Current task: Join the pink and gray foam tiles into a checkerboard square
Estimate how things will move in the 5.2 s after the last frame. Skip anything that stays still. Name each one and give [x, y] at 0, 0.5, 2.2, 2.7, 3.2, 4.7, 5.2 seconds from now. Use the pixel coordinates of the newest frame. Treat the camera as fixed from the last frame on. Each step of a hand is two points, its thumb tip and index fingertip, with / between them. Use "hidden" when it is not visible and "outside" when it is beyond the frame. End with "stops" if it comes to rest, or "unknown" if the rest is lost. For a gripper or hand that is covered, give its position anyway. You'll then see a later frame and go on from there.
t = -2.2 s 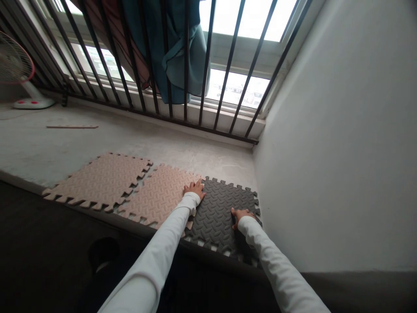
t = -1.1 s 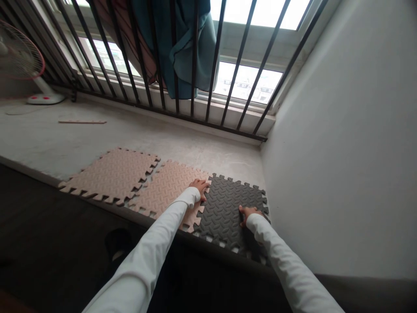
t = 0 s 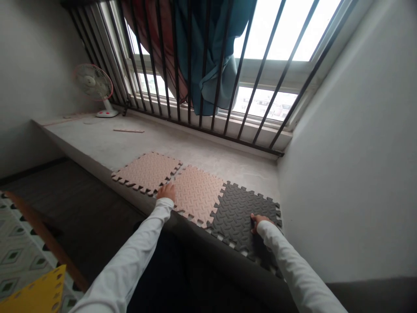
pink foam tile: [149, 172] [148, 171] [234, 209] [231, 213] [233, 210] [252, 179] [252, 176]
left hand: [173, 192]/[175, 187] [157, 187]/[160, 188] outside unknown
right hand: [253, 234]/[251, 215] [253, 233]/[250, 215] [256, 243]/[257, 231] [250, 252]/[247, 241] [219, 242]/[217, 226] [246, 193]/[249, 191] [248, 190]/[248, 185]

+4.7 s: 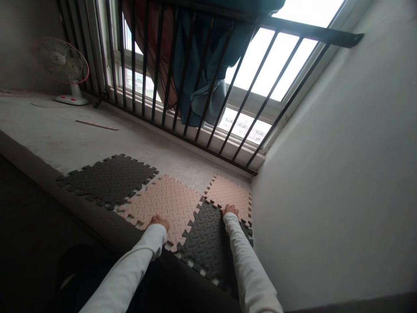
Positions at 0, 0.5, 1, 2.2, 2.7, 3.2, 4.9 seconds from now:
left hand: [169, 252]/[165, 219] [172, 243]/[167, 220] [175, 232]/[167, 217] [177, 229]/[170, 218] [178, 227]/[170, 218] [174, 220]/[169, 215] [175, 232]/[169, 219]
right hand: [223, 209]/[226, 207] [225, 205]/[225, 201] [225, 205]/[223, 204] [220, 210]/[221, 206] [210, 207]/[217, 202] [205, 204]/[209, 198] [226, 222]/[236, 217]

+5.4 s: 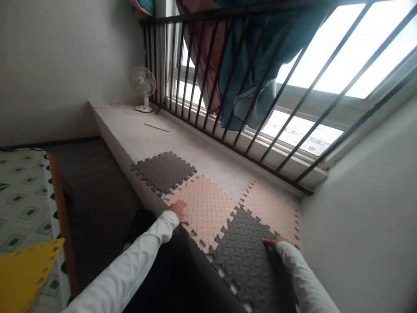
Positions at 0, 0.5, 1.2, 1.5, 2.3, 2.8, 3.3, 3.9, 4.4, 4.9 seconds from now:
gray foam tile: [164, 171] [166, 171] [223, 174] [229, 178] stops
left hand: [181, 215]/[185, 207] [163, 192]/[163, 186] [233, 190]/[233, 187] [239, 198]/[239, 195] [241, 201]/[241, 200] [241, 204]/[242, 202] [242, 201]/[240, 202] [239, 205]/[241, 202] [238, 207]/[238, 200] [225, 196]/[226, 191]

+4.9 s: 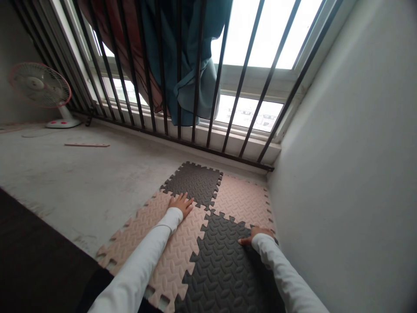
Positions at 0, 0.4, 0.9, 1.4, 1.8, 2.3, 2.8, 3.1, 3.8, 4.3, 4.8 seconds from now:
left hand: [192, 206]/[193, 198] [190, 207]/[183, 195] [181, 210]/[172, 197] [188, 232]/[177, 209] [188, 233]/[177, 210] [188, 233]/[178, 210] [188, 235]/[177, 210] [188, 234]/[178, 210] [188, 235]/[179, 209] [188, 233]/[179, 209] [188, 231]/[179, 212]
right hand: [239, 242]/[254, 230] [240, 242]/[253, 232] [240, 241]/[252, 232] [221, 210]/[225, 202] [205, 202]/[212, 195] [212, 185]/[217, 182] [213, 181]/[219, 177] [213, 181]/[220, 176] unknown

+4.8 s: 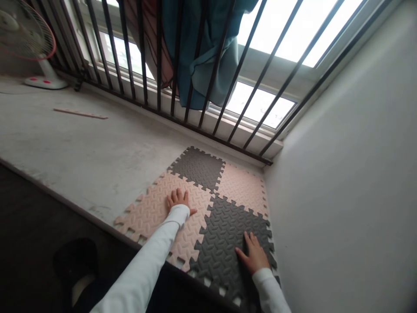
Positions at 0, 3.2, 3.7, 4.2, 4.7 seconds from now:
pink foam tile: [166, 215] [29, 204] [143, 209] [146, 212] [145, 212]
left hand: [195, 210]/[186, 193] [13, 298]/[24, 264] [143, 252]/[147, 238] [142, 256]/[147, 241] [142, 258]/[148, 244]
right hand: [236, 248]/[242, 232] [183, 258]/[190, 238] [239, 253]/[248, 237] [239, 255]/[245, 242] unknown

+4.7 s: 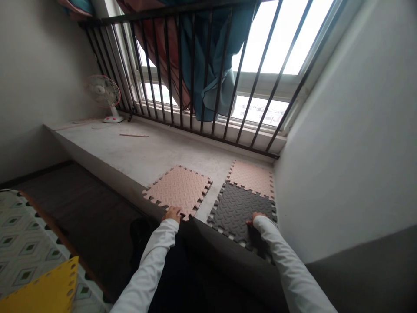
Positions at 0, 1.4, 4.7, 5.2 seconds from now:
pink foam tile: [251, 177] [249, 151] [178, 189] [176, 186]
left hand: [179, 215]/[182, 209] [220, 236]/[223, 222] [179, 219]/[173, 209] unknown

